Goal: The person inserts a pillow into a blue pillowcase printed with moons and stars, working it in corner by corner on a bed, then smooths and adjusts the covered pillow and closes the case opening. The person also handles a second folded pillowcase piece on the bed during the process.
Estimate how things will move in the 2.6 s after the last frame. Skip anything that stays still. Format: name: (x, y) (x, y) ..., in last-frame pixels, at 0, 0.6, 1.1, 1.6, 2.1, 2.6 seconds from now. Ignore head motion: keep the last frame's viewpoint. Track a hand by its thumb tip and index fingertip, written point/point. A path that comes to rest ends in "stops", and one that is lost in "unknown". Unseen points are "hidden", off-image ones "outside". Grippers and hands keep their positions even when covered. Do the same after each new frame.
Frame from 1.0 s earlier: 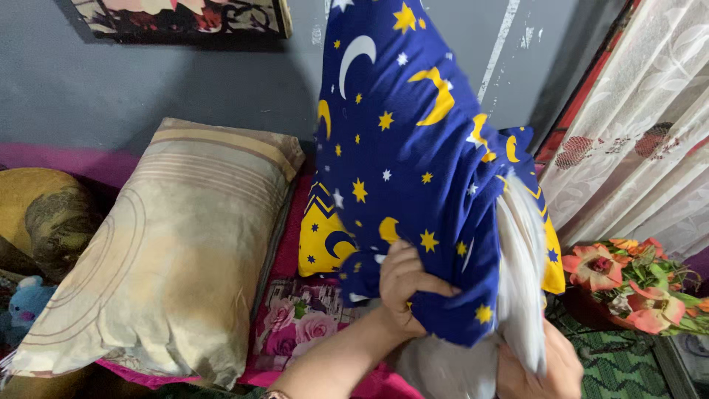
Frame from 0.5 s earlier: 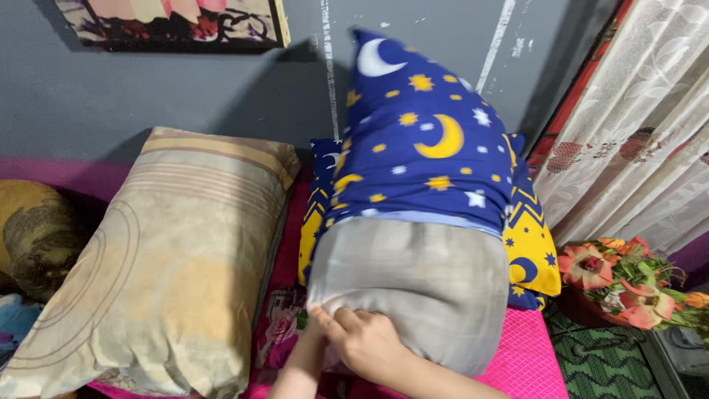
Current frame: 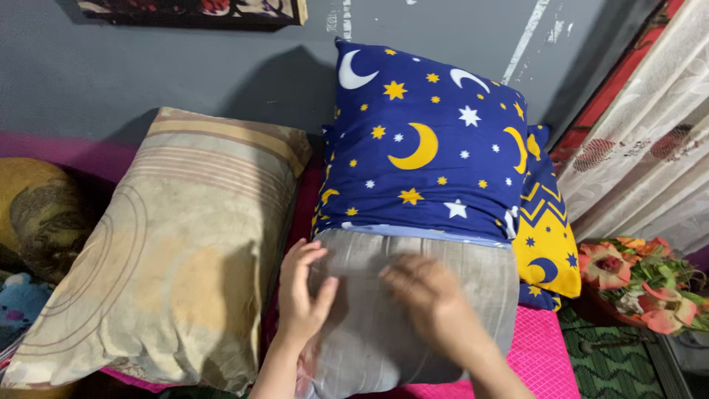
blue moon-and-star pillowcase: (427, 144) (418, 172) (417, 181) (413, 194) (405, 195) (427, 212)
gray pillow: (388, 308) (391, 330) (390, 325) (388, 331) (390, 336) (393, 351)
left hand: (330, 278)/(318, 251) (357, 264)/(357, 262) (342, 277)/(332, 283) (334, 286)/(316, 294) (339, 306)/(307, 305) (327, 304)/(306, 309)
right hand: (403, 300)/(386, 275) (423, 290)/(430, 287) (453, 301)/(469, 292) (459, 334)/(475, 315) (490, 308)/(488, 303) (481, 338)/(489, 338)

